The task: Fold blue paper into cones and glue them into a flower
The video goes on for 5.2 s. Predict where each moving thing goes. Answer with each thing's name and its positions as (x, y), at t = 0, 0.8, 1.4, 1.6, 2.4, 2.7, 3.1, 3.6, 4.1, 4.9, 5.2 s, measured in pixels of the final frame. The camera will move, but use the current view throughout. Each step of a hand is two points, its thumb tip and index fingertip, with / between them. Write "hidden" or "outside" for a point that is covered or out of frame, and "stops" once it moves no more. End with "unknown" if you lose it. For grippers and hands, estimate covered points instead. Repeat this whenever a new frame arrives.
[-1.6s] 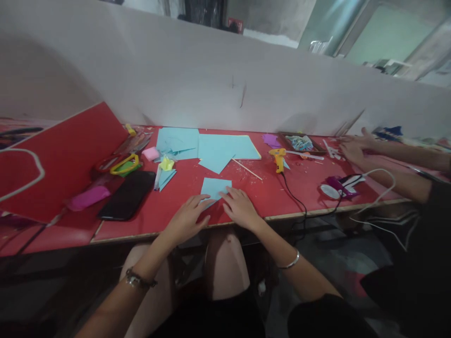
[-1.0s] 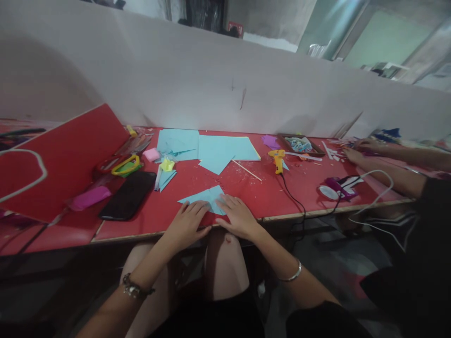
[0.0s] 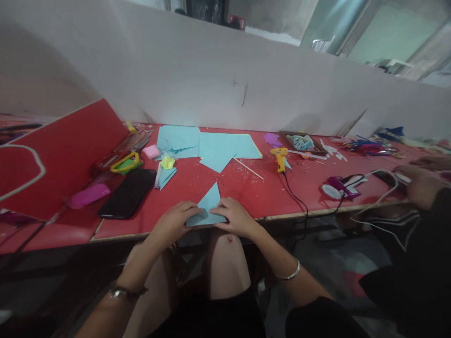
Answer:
left hand: (193, 220)/(203, 213) (198, 214)/(196, 212) (194, 216)/(196, 213) (194, 220)/(202, 216) (199, 212)/(190, 217) (196, 213)/(184, 218) (191, 212)/(184, 218) (192, 212)/(191, 210) (196, 228)/(202, 215) (186, 229)/(193, 215) (183, 227)/(190, 216)
right hand: (215, 225)/(209, 212) (210, 210)/(215, 211) (212, 213)/(211, 210) (214, 215)/(209, 215) (206, 210)/(210, 209) (207, 211)/(211, 208) (207, 209)/(211, 208) (207, 209)/(212, 209) (207, 208)/(211, 207) (211, 209)/(218, 185) (223, 207)/(224, 187)

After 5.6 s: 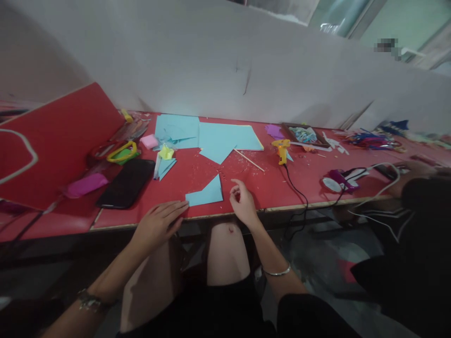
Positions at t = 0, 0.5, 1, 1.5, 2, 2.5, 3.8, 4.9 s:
left hand: (182, 218)/(189, 207) (190, 205)/(187, 184) (193, 215)/(197, 207) (193, 214)/(201, 207) (203, 211)/(207, 209) (193, 212)/(188, 215) (191, 207)/(200, 198) (165, 220)/(191, 215)
right hand: (233, 196)/(230, 181) (213, 202)/(203, 183) (223, 208)/(214, 199) (222, 208)/(213, 205) (220, 210)/(210, 207) (216, 207)/(216, 207) (219, 199)/(218, 200) (210, 217)/(201, 209)

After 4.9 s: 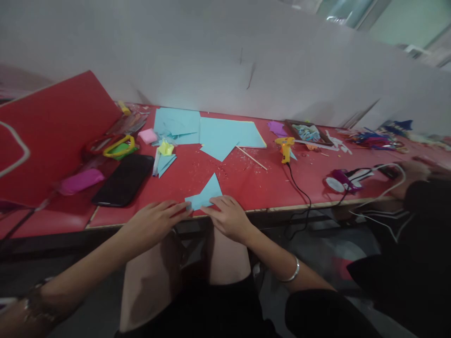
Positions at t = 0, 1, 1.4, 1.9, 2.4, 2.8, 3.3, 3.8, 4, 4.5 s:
light blue folding paper sheet: (207, 194) (206, 197) (212, 184) (231, 189) (232, 190) (231, 191) (227, 193) stops
left hand: (164, 219)/(191, 214) (176, 226)/(190, 212) (201, 210)/(206, 197) (220, 195)/(219, 188) (222, 191)/(222, 180) (222, 189)/(222, 184) stops
right hand: (211, 216)/(201, 208) (213, 206)/(205, 193) (228, 185)/(219, 188) (236, 175)/(228, 180) (230, 175)/(226, 174) (233, 178)/(228, 177) (236, 185)/(233, 174) (242, 185)/(239, 178) (240, 191)/(241, 177) (248, 193)/(242, 185)

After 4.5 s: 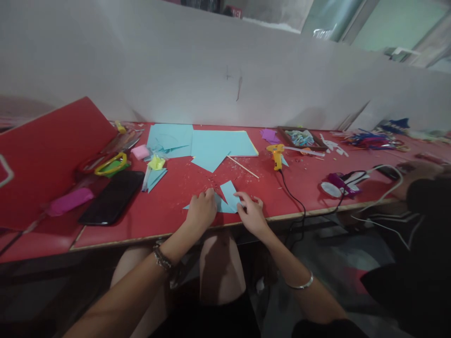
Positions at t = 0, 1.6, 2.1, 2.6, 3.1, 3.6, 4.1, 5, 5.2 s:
light blue folding paper sheet: (219, 205) (208, 204) (209, 202) (205, 214) (211, 218) (210, 214) (205, 208) stops
small light blue paper strip: (230, 194) (172, 144) (168, 143) stops
left hand: (213, 202)/(213, 195) (171, 139)/(170, 145) (184, 155)/(192, 147) (195, 213)/(212, 200) (197, 230)/(206, 212) (189, 223)/(204, 218) (197, 216)/(196, 214) (194, 208)/(189, 217) (194, 208)/(188, 216)
right hand: (239, 205)/(233, 196) (213, 211)/(213, 195) (221, 210)/(216, 190) (216, 205)/(210, 213) (219, 216)/(210, 213) (223, 215)/(217, 216) (214, 208)/(219, 214) (216, 203)/(220, 209) (216, 203)/(220, 209)

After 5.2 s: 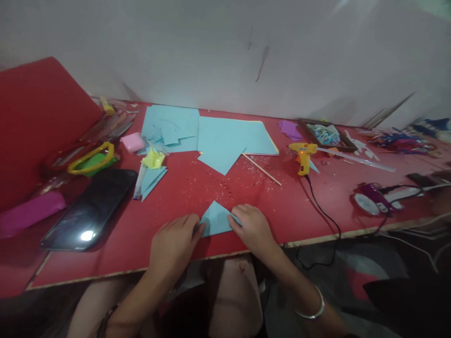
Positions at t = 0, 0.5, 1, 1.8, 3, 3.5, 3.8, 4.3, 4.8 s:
light blue folding paper sheet: (215, 220) (216, 219) (215, 221) (213, 222) (215, 219) (219, 184) (220, 166) (218, 159) (214, 155)
left hand: (202, 223)/(195, 233) (197, 232)/(211, 219) (195, 240)/(217, 215) (189, 239)/(216, 210) (204, 241)/(212, 202) (199, 186)/(205, 193) (208, 165)/(204, 168) (210, 161)/(208, 156) (209, 159)/(199, 146)
right hand: (229, 215)/(234, 223) (227, 214)/(232, 220) (228, 214)/(231, 218) (213, 251)/(204, 237) (244, 237)/(242, 216) (250, 192)/(229, 181) (238, 166)/(219, 163) (231, 155)/(233, 161) (226, 155)/(228, 151)

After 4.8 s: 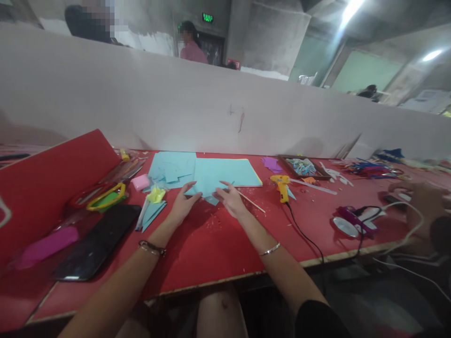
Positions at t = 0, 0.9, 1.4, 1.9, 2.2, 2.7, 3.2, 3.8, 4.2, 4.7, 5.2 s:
left hand: (203, 192)/(196, 183) (201, 191)/(198, 196) (204, 193)/(202, 197) (201, 191)/(199, 199) (202, 193)/(201, 199) (201, 196)/(200, 198) (202, 196)/(201, 197) (202, 198)/(202, 200) (205, 201)/(203, 204) (203, 195)/(202, 199) (203, 195)/(201, 202)
right hand: (216, 189)/(218, 185) (205, 190)/(206, 197) (205, 191)/(206, 196) (205, 192)/(206, 198) (205, 194)/(207, 198) (203, 196)/(207, 199) (203, 195)/(205, 201) (204, 199)/(205, 203) (203, 201)/(199, 202) (205, 190)/(207, 193) (205, 191)/(207, 190)

